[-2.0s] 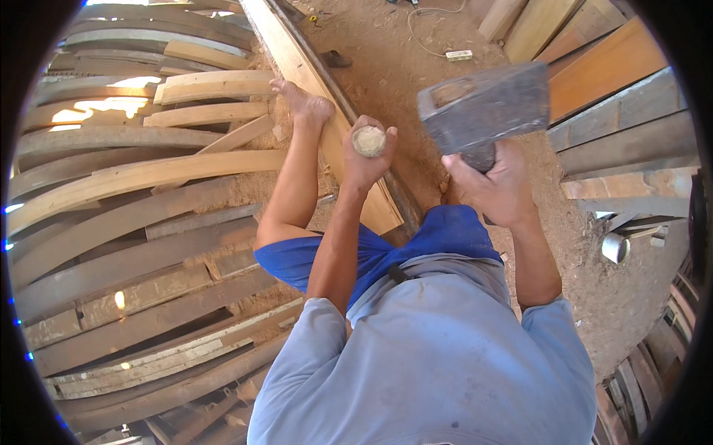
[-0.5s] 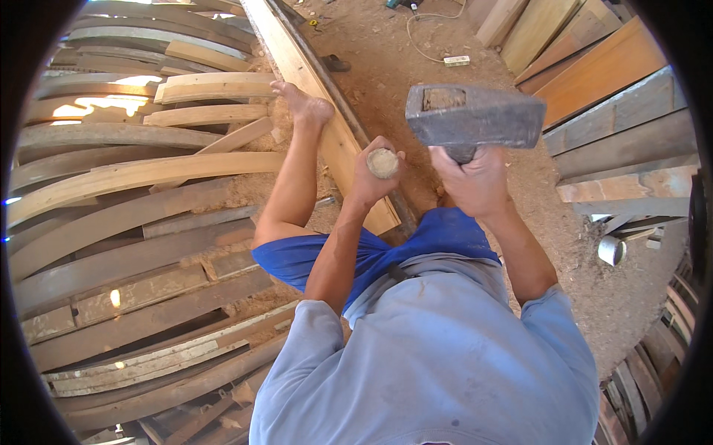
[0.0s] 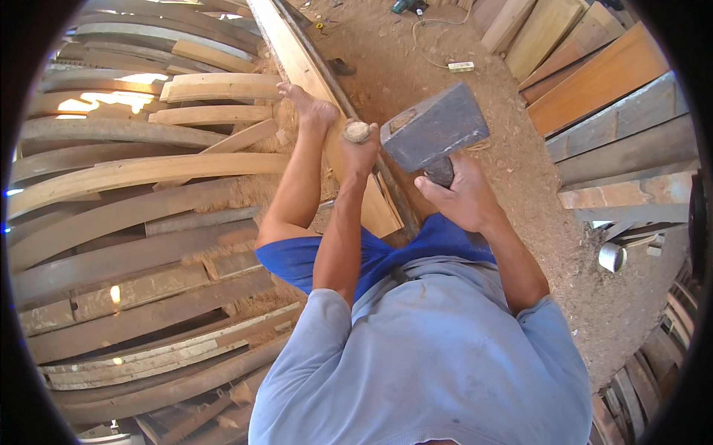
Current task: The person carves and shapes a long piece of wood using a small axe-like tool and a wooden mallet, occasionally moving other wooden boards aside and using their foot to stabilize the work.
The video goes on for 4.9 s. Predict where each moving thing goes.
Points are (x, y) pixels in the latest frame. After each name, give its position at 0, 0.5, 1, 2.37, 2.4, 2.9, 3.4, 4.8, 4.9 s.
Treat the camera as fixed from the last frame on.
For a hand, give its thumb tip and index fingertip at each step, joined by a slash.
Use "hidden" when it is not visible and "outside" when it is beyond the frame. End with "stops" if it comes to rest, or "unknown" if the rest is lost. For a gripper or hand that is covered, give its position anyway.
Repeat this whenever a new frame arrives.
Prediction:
small axe with dark handle: (437, 139) (502, 137) (537, 132) (449, 137) (454, 137) (534, 132) (494, 141) (453, 137) (514, 124)
chisel with round wooden butt: (356, 132) (380, 157) (384, 165) (393, 155) (382, 154) (394, 176) (383, 196) (390, 198) (385, 204)
left hand: (382, 131)/(372, 131) (404, 148)/(394, 152) (405, 154)/(396, 159) (417, 154)/(409, 146) (410, 153)/(402, 148) (414, 169)/(405, 171) (404, 190)/(398, 187) (410, 193)/(403, 192) (407, 195)/(400, 194)
right hand: (422, 177)/(424, 164) (463, 170)/(466, 165) (485, 152)/(494, 153) (430, 187)/(430, 170) (433, 187)/(434, 170) (460, 161)/(470, 159) (424, 174)/(424, 155) (440, 178)/(446, 162) (436, 168)/(440, 151)

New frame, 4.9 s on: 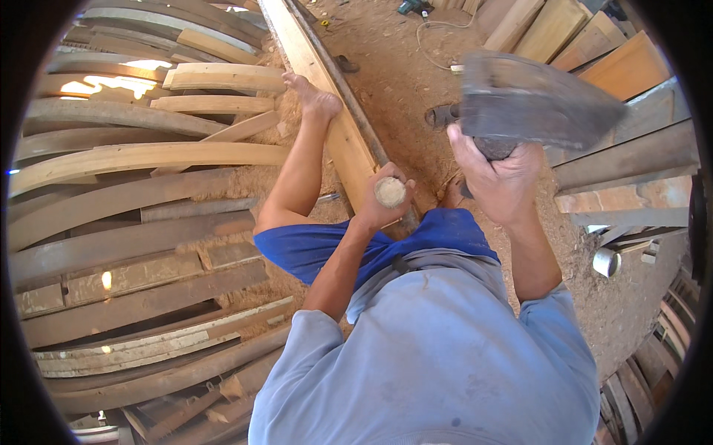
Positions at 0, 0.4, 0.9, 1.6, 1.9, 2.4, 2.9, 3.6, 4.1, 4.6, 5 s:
small axe with dark handle: (524, 113) (439, 136) (563, 116) (415, 185) (446, 147) (546, 122) (430, 148) (468, 121) (473, 171) (517, 180) (516, 177)
chisel with round wooden butt: (390, 192) (397, 185) (406, 176) (391, 214) (372, 155) (386, 149) (406, 169) (397, 162) (408, 180) (495, 200) (499, 202)
long pale grooved wooden plank: (344, 133) (344, 133) (344, 133) (344, 133) (344, 133) (344, 133) (344, 133) (344, 133) (344, 133) (344, 133) (323, 121)
left hand: (412, 185)/(406, 183) (444, 192)/(439, 178) (426, 173)/(416, 175) (412, 202)/(409, 191) (395, 150)/(387, 151) (410, 145)/(400, 148) (422, 159)/(415, 157) (417, 160)/(410, 156) (429, 169)/(421, 163) (459, 208)/(464, 179) (355, 156)/(318, 147)
right hand: (448, 150)/(452, 135) (433, 178)/(439, 165) (497, 141)/(508, 139) (433, 200)/(432, 179) (440, 193)/(440, 168) (498, 146)/(508, 143) (443, 165)/(450, 150) (449, 158)/(452, 144) (449, 196)/(448, 180) (494, 191)/(486, 172) (496, 193)/(490, 186)

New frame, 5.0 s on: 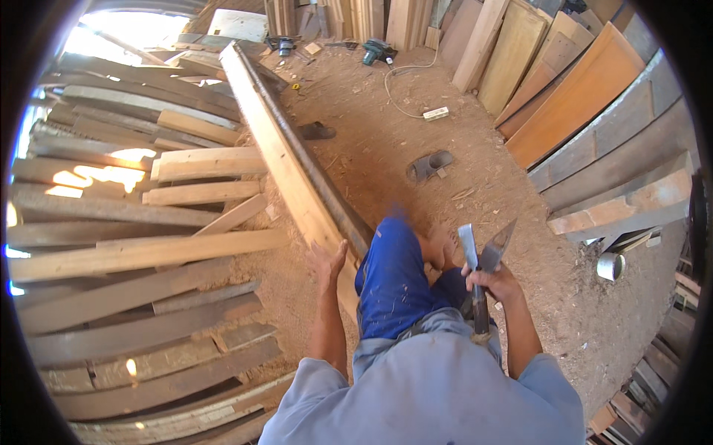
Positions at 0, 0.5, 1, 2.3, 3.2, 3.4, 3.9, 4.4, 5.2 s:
small axe with dark handle: (491, 255) (466, 191) (446, 121) (266, 164) (279, 158) (281, 156) (300, 148) (349, 184) (360, 207)
chisel with round wooden butt: (476, 284) (463, 220) (447, 152) (294, 139) (287, 123) (293, 122) (297, 116) (347, 147) (346, 157)
long pale grooved wooden plank: (306, 211) (309, 211) (319, 201) (324, 204) (334, 201) (341, 190) (362, 193) (418, 262) (529, 333)
left hand: (341, 244)/(306, 239) (353, 246)/(309, 240) (360, 257)/(345, 247) (351, 245)/(336, 244) (332, 219)/(340, 224) (344, 213)/(351, 223) (381, 236)/(389, 249) (428, 317)/(443, 337) (571, 307)/(497, 301)
right hand: (470, 277)/(466, 267) (457, 212)/(453, 210) (438, 144)/(434, 143) (277, 161)/(276, 159) (286, 142)/(280, 147) (289, 142)/(286, 149) (302, 136)/(303, 149) (352, 167)/(346, 180) (363, 182)/(369, 213)

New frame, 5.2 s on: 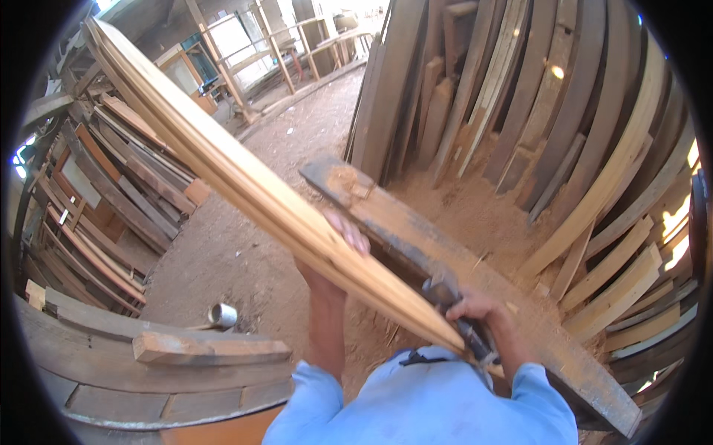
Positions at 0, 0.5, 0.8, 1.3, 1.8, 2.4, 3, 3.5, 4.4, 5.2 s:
small axe with dark handle: (446, 298) (512, 262) (561, 271) (582, 304) (591, 402) (537, 405) (543, 391) (550, 386) outside outside
chisel with round wooden butt: (470, 334) (483, 311) (497, 312) (537, 307) (565, 391) (538, 393) (538, 375) (549, 371) outside outside
long pale grooved wooden plank: (306, 234) (349, 167) (475, 143) (619, 233) (620, 376) (561, 374) (558, 348) (559, 333) (594, 355) (609, 396)
left hand: (297, 230)/(334, 228) (259, 114)/(312, 90) (442, 185)/(442, 132) (479, 313)/(484, 302) (492, 358)/(499, 350) (490, 356)/(491, 342) (488, 343)/(514, 329) (517, 344)/(543, 333) (575, 363)/(594, 344) (591, 397)/(609, 375)
right hand: (448, 316)/(439, 298) (496, 272)/(495, 261) (539, 273)/(540, 263) (590, 290)/(595, 290) (596, 392)/(600, 390) (560, 398)/(558, 395) (558, 380)/(555, 382) (566, 379)/(565, 380) outside outside

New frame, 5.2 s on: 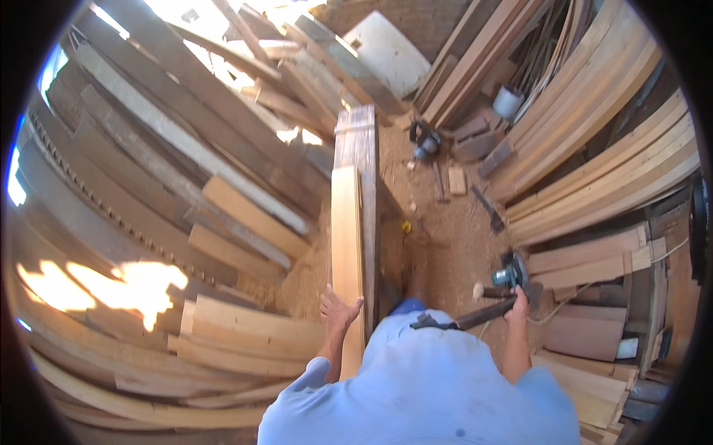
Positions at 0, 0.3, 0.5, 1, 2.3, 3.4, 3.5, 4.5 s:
small axe with dark handle: (501, 308) (490, 292) (493, 285) (456, 259) (385, 218) (394, 172) (394, 172) (384, 162)
chisel with round wooden butt: (492, 293) (480, 279) (481, 272) (426, 263) (352, 151) (357, 170) (357, 171) (351, 160)
long pale grooved wooden plank: (349, 278) (346, 248) (347, 242) (340, 221) (346, 210) stops
left hand: (364, 303)/(328, 287) (364, 243)/(336, 221) (364, 247)/(338, 222) (342, 255)/(336, 247) (365, 153)/(360, 155) (372, 171)/(367, 167) (372, 171)/(366, 168) (367, 158)/(365, 155)
right hand: (519, 286)/(518, 289) (511, 271)/(510, 273) (510, 263)/(510, 265) (452, 241)/(454, 245) (359, 212)/(367, 213) (361, 167)/(386, 168) (362, 166)/(386, 168) (357, 170)/(365, 163)

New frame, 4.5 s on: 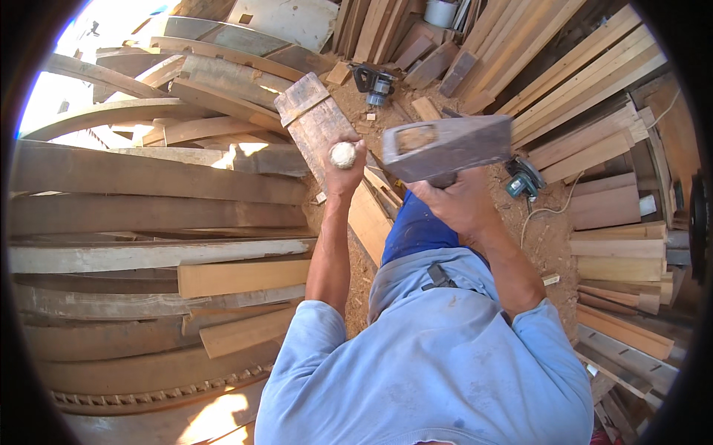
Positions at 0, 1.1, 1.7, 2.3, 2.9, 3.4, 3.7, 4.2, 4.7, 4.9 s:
small axe with dark handle: (446, 154) (371, 158) (388, 149) (455, 178) (471, 113) (385, 126) (383, 131) (407, 130) (502, 121) (529, 118)
chisel with round wooden butt: (343, 156) hidden (335, 158) (348, 139) (366, 139) (359, 150) (355, 158) (343, 140) (351, 141) (365, 151)
left hand: (363, 143)/(357, 141) (364, 160)/(358, 147) (352, 149)/(343, 142) (365, 131)/(362, 129) (380, 139)/(378, 132) (372, 148)/(372, 140) (371, 149)/(370, 140) (357, 134)/(354, 127) (367, 134)/(367, 128) (380, 146)/(380, 138)
right hand: (411, 182)/(413, 165) (376, 161)/(380, 149) (379, 179)/(380, 167) (419, 191)/(428, 198) (420, 122)/(427, 130) (397, 147)/(400, 142) (390, 149)/(391, 140) (401, 169)/(401, 153) (461, 150)/(463, 145) (475, 139)/(483, 144)

